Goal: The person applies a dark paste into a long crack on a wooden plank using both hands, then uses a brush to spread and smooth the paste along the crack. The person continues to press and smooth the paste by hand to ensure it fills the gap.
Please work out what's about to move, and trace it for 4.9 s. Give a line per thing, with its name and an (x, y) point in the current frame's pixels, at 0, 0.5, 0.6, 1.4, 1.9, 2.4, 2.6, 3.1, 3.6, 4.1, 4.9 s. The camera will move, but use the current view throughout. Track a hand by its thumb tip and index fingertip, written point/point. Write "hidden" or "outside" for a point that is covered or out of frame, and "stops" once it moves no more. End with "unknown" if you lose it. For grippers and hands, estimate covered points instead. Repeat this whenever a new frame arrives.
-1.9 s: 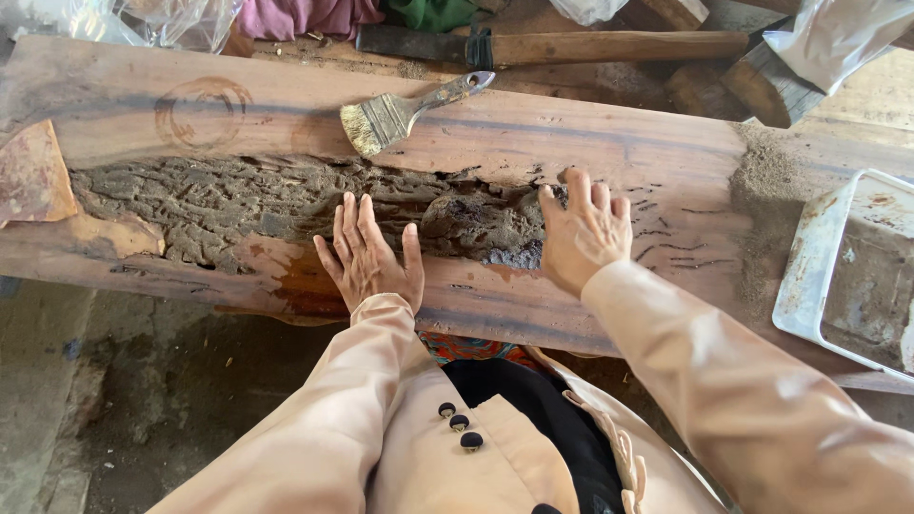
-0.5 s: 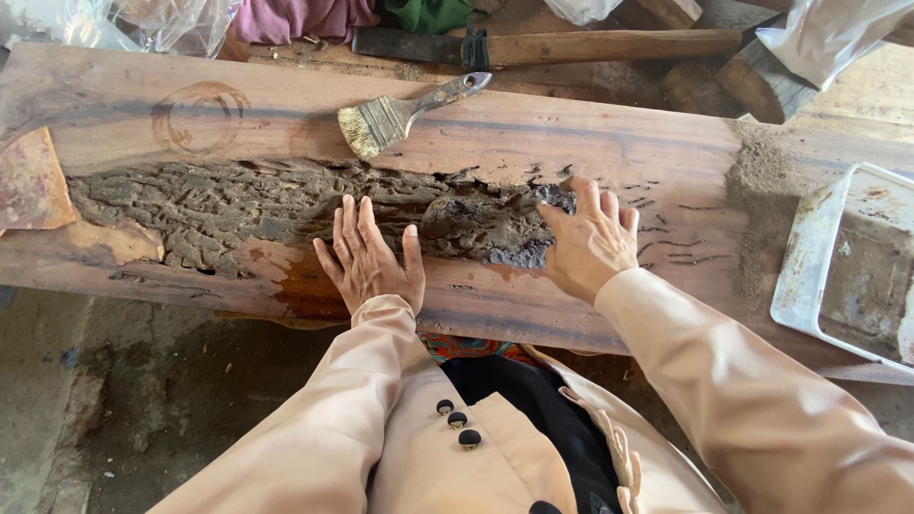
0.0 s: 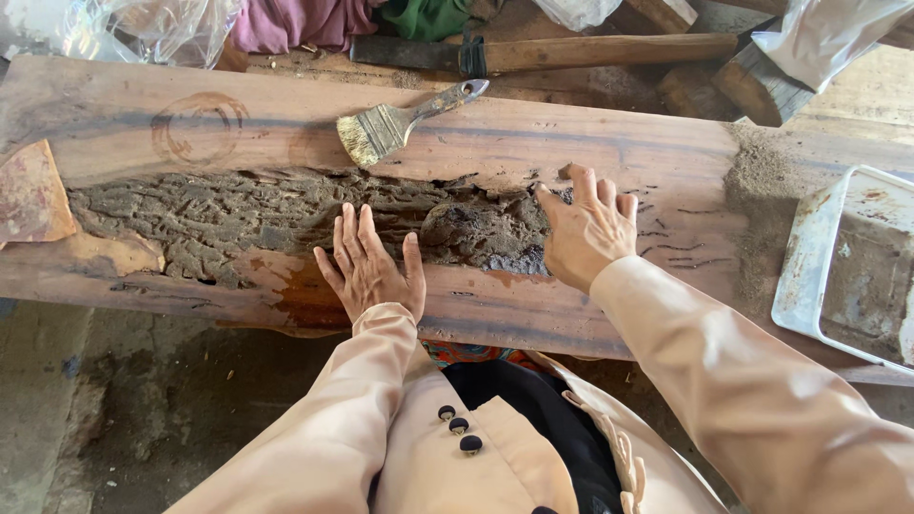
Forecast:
right hand: (568, 244)/(544, 197) (571, 276)/(560, 213) (574, 273)/(558, 210) (583, 263)/(559, 208) (593, 246)/(569, 202) (607, 227)/(590, 192) (600, 244)/(581, 196) (630, 228)/(581, 197) (626, 209)/(587, 183) (632, 246)/(590, 205) (625, 230)/(574, 187)

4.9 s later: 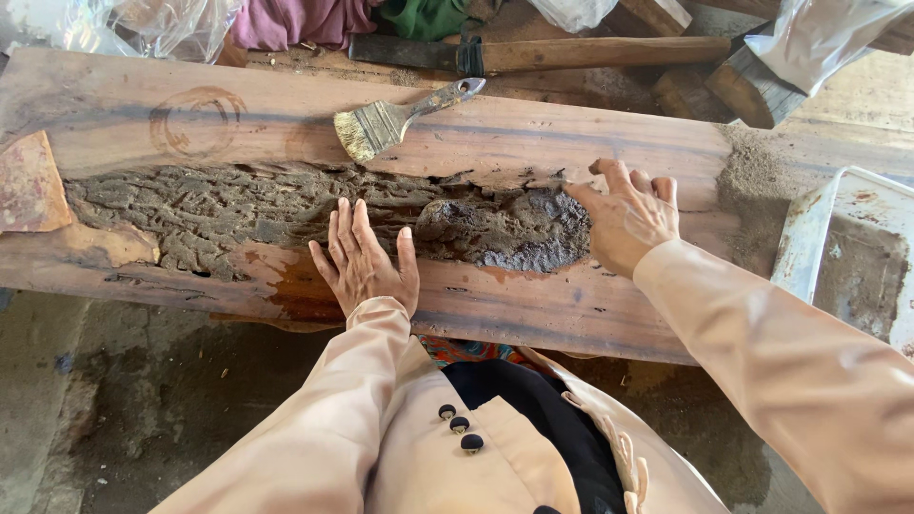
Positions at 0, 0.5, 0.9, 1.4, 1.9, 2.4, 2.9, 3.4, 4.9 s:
right hand: (620, 230)/(570, 188) (600, 229)/(565, 189) (579, 238)/(554, 197) (574, 228)/(552, 188) (571, 261)/(556, 204) (574, 247)/(548, 199) (569, 244)/(547, 201) (560, 244)/(543, 195) (584, 269)/(559, 221)

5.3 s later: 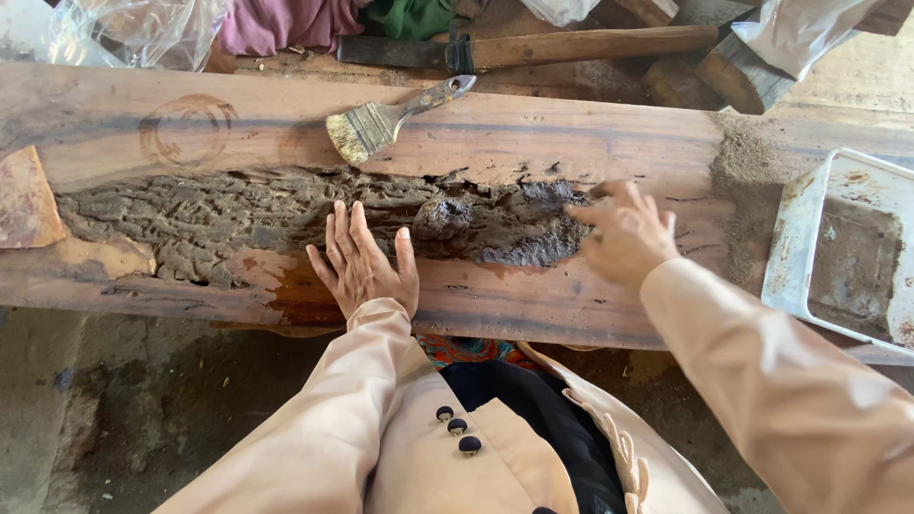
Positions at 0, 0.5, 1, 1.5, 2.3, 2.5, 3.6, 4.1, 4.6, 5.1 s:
right hand: (598, 243)/(570, 209) (599, 235)/(575, 200) (620, 240)/(574, 201) (627, 230)/(574, 193) (641, 230)/(584, 210) (631, 230)/(581, 195) (626, 261)/(574, 210) (605, 267)/(571, 218) (597, 254)/(557, 210) (601, 247)/(562, 204)

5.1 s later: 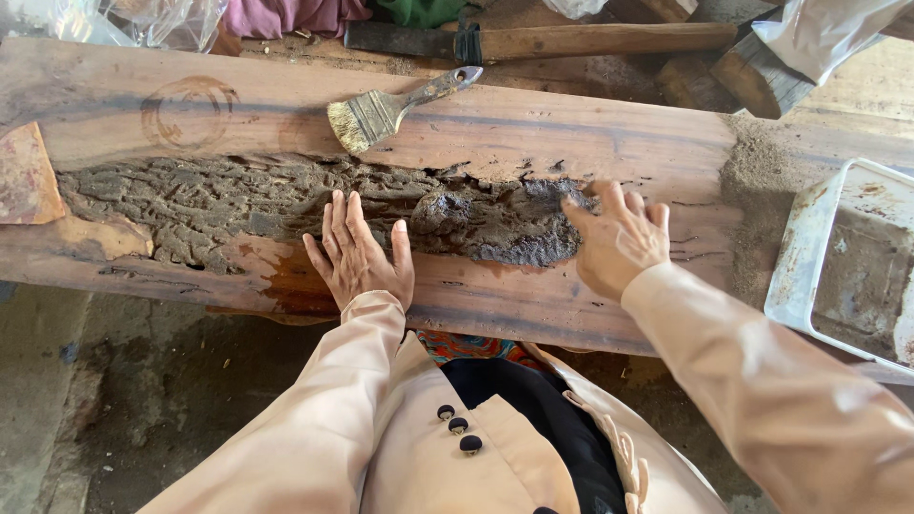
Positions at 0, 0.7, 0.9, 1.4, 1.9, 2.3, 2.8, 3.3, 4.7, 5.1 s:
left hand: (399, 224)/(349, 192) (400, 223)/(349, 190) (400, 221)/(349, 191) (399, 223)/(350, 191) (399, 223)/(349, 191) (399, 224)/(349, 191) (398, 223)/(348, 191) (401, 222)/(350, 192) (417, 231)/(370, 187) (420, 234)/(385, 180)
right hand: (604, 248)/(567, 202) (596, 254)/(556, 197) (596, 262)/(561, 220) (610, 269)/(574, 225) (612, 255)/(576, 213) (594, 238)/(562, 199) (578, 247)/(549, 189) (591, 230)/(550, 186) (581, 228)/(569, 189) (570, 232)/(560, 188)

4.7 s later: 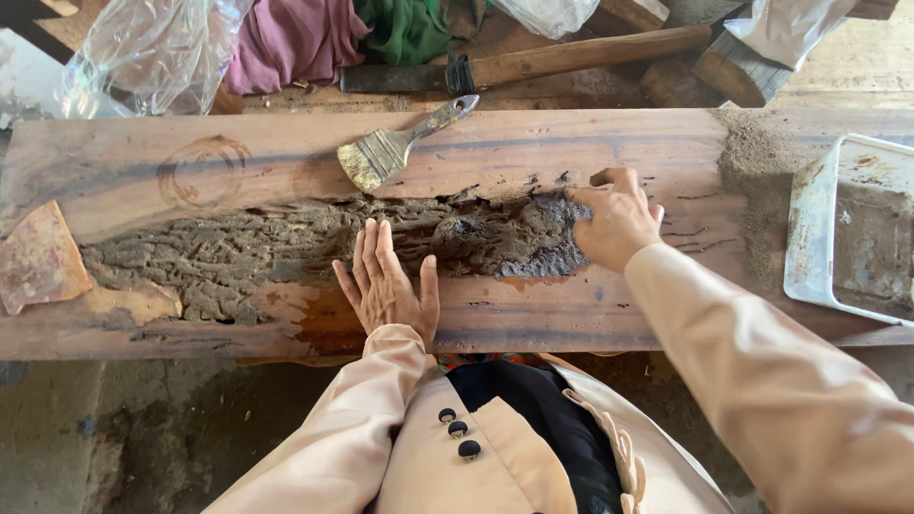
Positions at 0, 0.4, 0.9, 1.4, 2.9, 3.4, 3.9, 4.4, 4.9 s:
left hand: (429, 257)/(378, 220) (432, 259)/(392, 211) stops
right hand: (586, 233)/(569, 197) (577, 238)/(560, 197) (560, 246)/(541, 203) (562, 265)/(551, 216) (586, 239)/(563, 196) (607, 247)/(580, 197) (608, 234)/(590, 191) (606, 247)/(575, 198) (630, 244)/(595, 197)

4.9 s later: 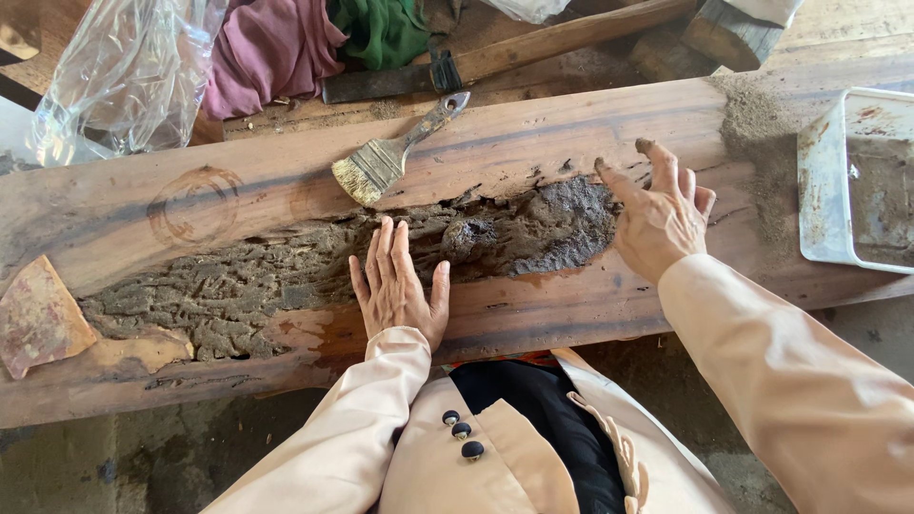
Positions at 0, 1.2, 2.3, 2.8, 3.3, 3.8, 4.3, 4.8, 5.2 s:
small lump of dark paste: hidden hidden (542, 212) (628, 212) (616, 210) hidden hidden hidden hidden
left hand: (443, 264)/(397, 222) (442, 262)/(395, 219) (462, 283)/(452, 229) (450, 273)/(411, 219) (452, 276)/(415, 219) (452, 273)/(415, 218) (448, 275)/(411, 221) stops
right hand: (635, 223)/(594, 179) (603, 239)/(584, 200) (524, 225)/(524, 213) (622, 214)/(633, 202) (612, 264)/(609, 217) (614, 272)/(609, 216) (619, 282)/(618, 224) (643, 286)/(614, 237) (628, 283)/(608, 230)

